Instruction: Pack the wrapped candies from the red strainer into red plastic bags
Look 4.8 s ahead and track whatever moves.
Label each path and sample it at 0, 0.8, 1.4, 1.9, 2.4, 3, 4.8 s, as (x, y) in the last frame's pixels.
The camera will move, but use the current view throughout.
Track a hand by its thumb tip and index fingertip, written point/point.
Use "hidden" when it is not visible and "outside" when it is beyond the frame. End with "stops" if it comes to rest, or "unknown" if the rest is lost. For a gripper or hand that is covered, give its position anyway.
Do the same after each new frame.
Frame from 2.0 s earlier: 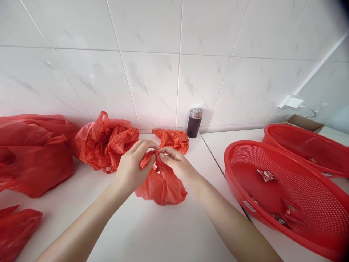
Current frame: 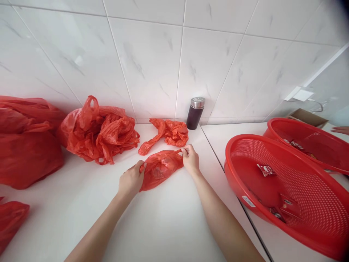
red plastic bag: (160, 167) (165, 165) (165, 167) (167, 168) (176, 169) (184, 196) outside
left hand: (143, 165)/(144, 169) (163, 164)/(151, 149) (167, 173)/(156, 147) (168, 173)/(155, 149) (172, 181)/(167, 172) unknown
right hand: (184, 149)/(184, 151) (168, 154)/(170, 146) (162, 158)/(163, 155) (160, 162)/(160, 156) (176, 142)/(169, 145) (173, 148)/(176, 162) (152, 176)/(150, 176)

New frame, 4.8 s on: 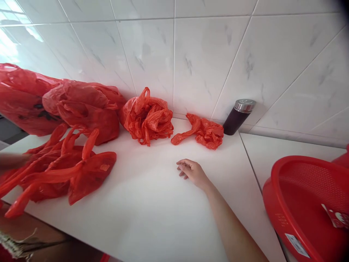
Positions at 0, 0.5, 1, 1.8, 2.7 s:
dark purple thermos: (236, 120) (236, 120) (235, 119) (232, 127) (198, 177)
silver thermos lid: (245, 106) (245, 106) (248, 100) (243, 108) (209, 163)
right hand: (180, 165)/(177, 165) (181, 165)/(178, 166) (247, 100)/(256, 94) (236, 113)/(249, 104) (204, 171)/(218, 161)

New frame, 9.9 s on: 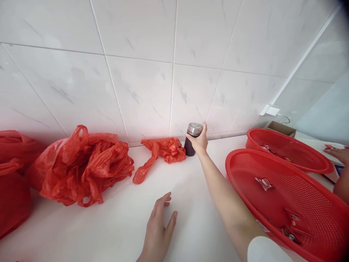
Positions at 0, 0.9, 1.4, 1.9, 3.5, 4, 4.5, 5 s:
red plastic bag: (160, 151) (158, 165) (187, 194) hidden (148, 255) (177, 239) (174, 212) (177, 255)
left hand: (173, 211)/(170, 195) (134, 194)/(130, 184) (119, 215)/(115, 201) unknown
right hand: (187, 134)/(204, 122) (160, 166)/(156, 167) (203, 175)/(198, 176) (193, 184)/(196, 193) (179, 219)/(172, 217) (186, 215)/(187, 199) (215, 197)/(206, 189) outside/(192, 249)

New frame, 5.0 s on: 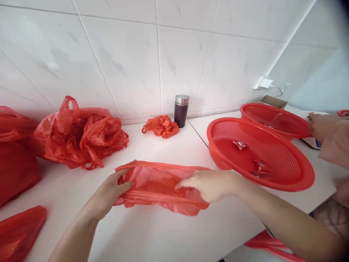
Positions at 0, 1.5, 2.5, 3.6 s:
red plastic bag: (161, 187) (173, 184) (178, 202) (180, 203)
red and white wrapped candy: (240, 145) (240, 145) (240, 145) (211, 139)
red and gold wrapped candy: hidden (197, 136) (177, 186) (179, 185)
left hand: (141, 180)/(141, 164) (150, 179)/(144, 165) (151, 204)/(147, 171) (154, 197)/(149, 169)
right hand: (197, 195)/(176, 188) (198, 141)/(197, 139) (185, 179)/(184, 185) (207, 144)/(206, 140)

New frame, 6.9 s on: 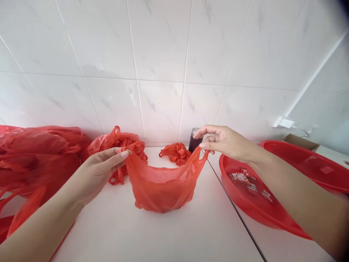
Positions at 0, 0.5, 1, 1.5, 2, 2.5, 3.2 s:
left hand: (128, 151)/(133, 155) (180, 159)/(178, 151) (163, 146)/(166, 161) (154, 167)/(163, 163) (144, 183)/(146, 194) (155, 170)/(156, 173) (157, 178)/(153, 176)
right hand: (201, 145)/(196, 140) (155, 141)/(151, 137) (170, 160)/(173, 158) (168, 155)/(160, 154) (186, 159)/(187, 165) (167, 168)/(167, 169) (173, 169)/(174, 169)

